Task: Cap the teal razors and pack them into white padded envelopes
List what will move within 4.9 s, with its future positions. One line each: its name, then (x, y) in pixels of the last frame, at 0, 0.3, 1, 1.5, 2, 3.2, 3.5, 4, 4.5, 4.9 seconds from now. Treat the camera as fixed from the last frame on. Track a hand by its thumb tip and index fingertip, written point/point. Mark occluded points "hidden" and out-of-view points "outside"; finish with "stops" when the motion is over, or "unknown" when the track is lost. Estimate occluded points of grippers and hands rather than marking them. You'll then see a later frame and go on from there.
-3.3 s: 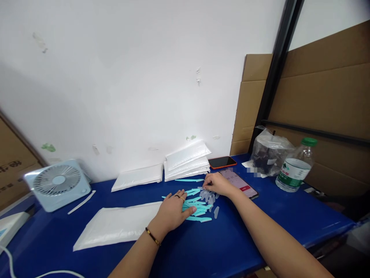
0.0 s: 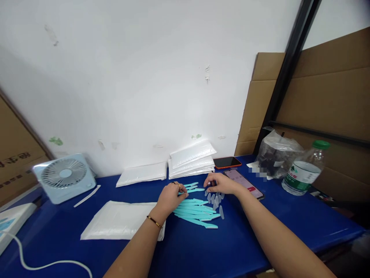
teal razor: hidden (193, 199) (191, 185) (190, 185) (187, 185) hidden hidden hidden hidden hidden
teal razor: hidden hidden hidden hidden (195, 201) (192, 193) (194, 192) hidden hidden hidden
teal razor: hidden hidden hidden hidden hidden hidden (199, 208) (197, 196) (197, 194) (194, 192)
left hand: (186, 195)/(185, 193) (188, 199)/(185, 200) (186, 187)/(184, 191) (187, 187)/(186, 191) (189, 202)/(189, 201) (187, 195)/(188, 193) (194, 211)/(192, 207) (190, 198)/(189, 200) (190, 195)/(189, 198) (187, 193)/(186, 196)
right hand: (207, 190)/(205, 187) (209, 192)/(208, 191) (203, 185)/(204, 184) (197, 189)/(196, 190) (211, 201)/(209, 198) (207, 192)/(205, 193) (224, 209)/(218, 205) (213, 196)/(212, 192) (208, 201)/(208, 199) (210, 195)/(210, 193)

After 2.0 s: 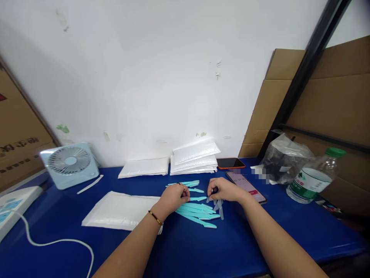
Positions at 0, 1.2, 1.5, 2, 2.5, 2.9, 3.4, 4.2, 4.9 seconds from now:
teal razor: (195, 199) (193, 191) (195, 191) hidden hidden hidden hidden hidden hidden
teal razor: hidden hidden (198, 207) (197, 195) (198, 193) (195, 191) (193, 191) hidden hidden
left hand: (189, 200)/(189, 199) (187, 193)/(188, 191) (193, 209)/(192, 205) (191, 196)/(189, 198) (191, 193)/(189, 195) (187, 191)/(186, 193) (190, 194)/(190, 188) (184, 183)/(183, 190) (184, 188)/(183, 185)
right hand: (211, 201)/(210, 197) (208, 192)/(205, 192) (224, 210)/(218, 205) (214, 196)/(213, 192) (208, 200)/(209, 199) (211, 194)/(211, 193) (207, 193)/(206, 190) (209, 182)/(210, 182) (210, 188)/(209, 187)

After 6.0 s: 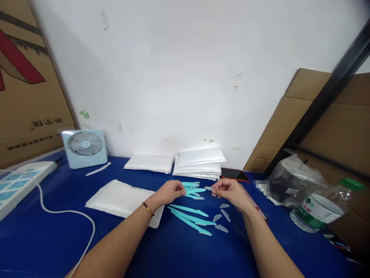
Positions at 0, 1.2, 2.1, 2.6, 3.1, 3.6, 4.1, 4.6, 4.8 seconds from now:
teal razor: (191, 210) (196, 191) hidden hidden hidden hidden hidden hidden hidden
teal razor: hidden (196, 220) (196, 220) (199, 217) (200, 192) (191, 188) hidden hidden hidden
teal razor: hidden hidden hidden hidden (189, 214) (189, 214) (193, 208) (193, 210) (194, 206)
clear razor cap: (217, 218) (217, 218) (217, 218) (217, 218) (217, 218) (217, 218) (211, 205) (210, 201) (208, 205)
clear razor cap: (225, 215) (225, 215) (225, 214) (220, 194) (216, 189) hidden hidden hidden hidden
left hand: (187, 193)/(183, 195) (190, 190)/(187, 194) (190, 203)/(190, 197) (193, 217)/(191, 214) (191, 193)/(189, 196) (187, 191)/(189, 189) (188, 207)/(188, 207) (188, 210)/(187, 209) (186, 204)/(186, 207)
right hand: (213, 190)/(214, 189) (215, 188)/(216, 192) (223, 209)/(221, 203) (219, 194)/(219, 192) (220, 186)/(224, 189) (212, 196)/(214, 196) (218, 208)/(214, 208) (215, 203)/(212, 205) (213, 206)/(210, 207)

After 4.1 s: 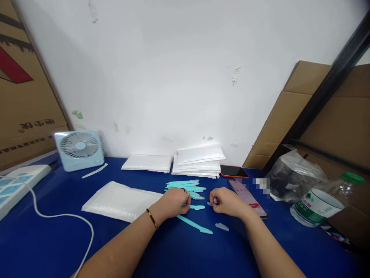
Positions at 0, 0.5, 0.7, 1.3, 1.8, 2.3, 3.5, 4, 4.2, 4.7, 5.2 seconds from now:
bunch of teal razors: (186, 187) (186, 187) (186, 187) (186, 187) (186, 187) (186, 187) (186, 187) (197, 196) (199, 204) (236, 218) outside
teal razor: (193, 207) (193, 209) (194, 205) (194, 190) hidden hidden hidden hidden hidden hidden hidden
teal razor: (193, 224) (193, 224) (193, 224) (193, 224) (197, 218) (196, 203) (197, 199) hidden hidden hidden hidden
clear razor cap: (222, 226) (222, 226) (222, 226) (222, 226) (215, 215) (211, 204) (205, 200) hidden hidden hidden hidden
clear razor cap: (211, 204) (210, 200) (208, 204) (201, 189) hidden hidden hidden hidden hidden hidden hidden
left hand: (188, 206)/(188, 206) (188, 209)/(187, 208) (186, 204)/(186, 207) (192, 193)/(194, 191) (190, 219)/(191, 216) (191, 203)/(190, 204) (192, 200)/(193, 199) (187, 199)/(192, 189) (188, 203)/(191, 195) (211, 190)/(209, 189) (217, 221)/(210, 219)
right hand: (218, 206)/(214, 206) (215, 202)/(213, 203) (213, 204)/(210, 206) (205, 195)/(202, 195) (223, 218)/(219, 217) (215, 204)/(213, 206) (206, 201)/(206, 203) (197, 203)/(194, 185) (199, 202)/(196, 196) (206, 179)/(203, 166) (196, 218)/(192, 192)

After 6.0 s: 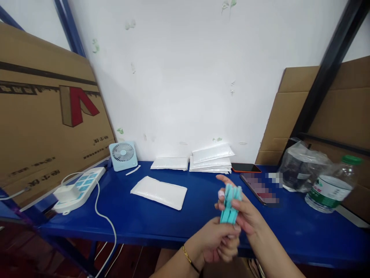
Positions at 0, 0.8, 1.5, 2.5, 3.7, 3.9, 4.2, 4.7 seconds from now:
white padded envelope: (160, 192) (175, 192) (194, 204) (208, 209) (204, 221) (204, 217) (203, 215) (200, 177)
bunch of teal razors: (231, 205) (248, 195) (255, 199) (247, 191) hidden hidden hidden hidden
left hand: (240, 228)/(229, 234) (197, 224)/(190, 201) (184, 210)/(186, 209) (198, 217)/(204, 191) (188, 228)/(201, 221) (200, 271)/(202, 237) (196, 247)/(206, 242) (186, 213)/(181, 195)
right hand: (230, 203)/(221, 189) (235, 194)/(236, 194) (247, 188)/(246, 195) (237, 182)/(229, 187) (228, 242)/(224, 247) (223, 243)/(223, 246) (221, 234)/(220, 237) (214, 170)/(213, 169)

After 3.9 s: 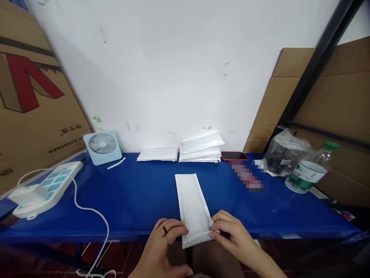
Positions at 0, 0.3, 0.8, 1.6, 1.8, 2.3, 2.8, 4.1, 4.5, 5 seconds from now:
white padded envelope: (193, 209) (192, 207) (188, 169) (193, 152) (195, 160) (195, 168) (196, 168) (195, 145) (199, 141) (199, 141)
white padded envelope: (158, 154) (158, 154) (158, 154) (158, 154) (158, 154) (158, 154) (158, 154) (158, 154) (157, 145) (181, 162)
left hand: (188, 265)/(190, 231) (184, 240)/(195, 234) (174, 209)/(168, 191) (167, 207)/(168, 195) (167, 208)/(170, 197) (177, 170)/(169, 161) (180, 164)/(179, 165) (160, 159)/(164, 150) (154, 142)/(155, 143) (177, 165)/(178, 158)
right hand: (212, 234)/(212, 237) (209, 225)/(209, 227) (204, 162)/(202, 161) (180, 152)/(180, 145) (179, 164)/(177, 151) (216, 138)/(220, 136) (211, 141)/(214, 137) (197, 154)/(194, 139) (195, 155)/(185, 145) (194, 151)/(187, 152)

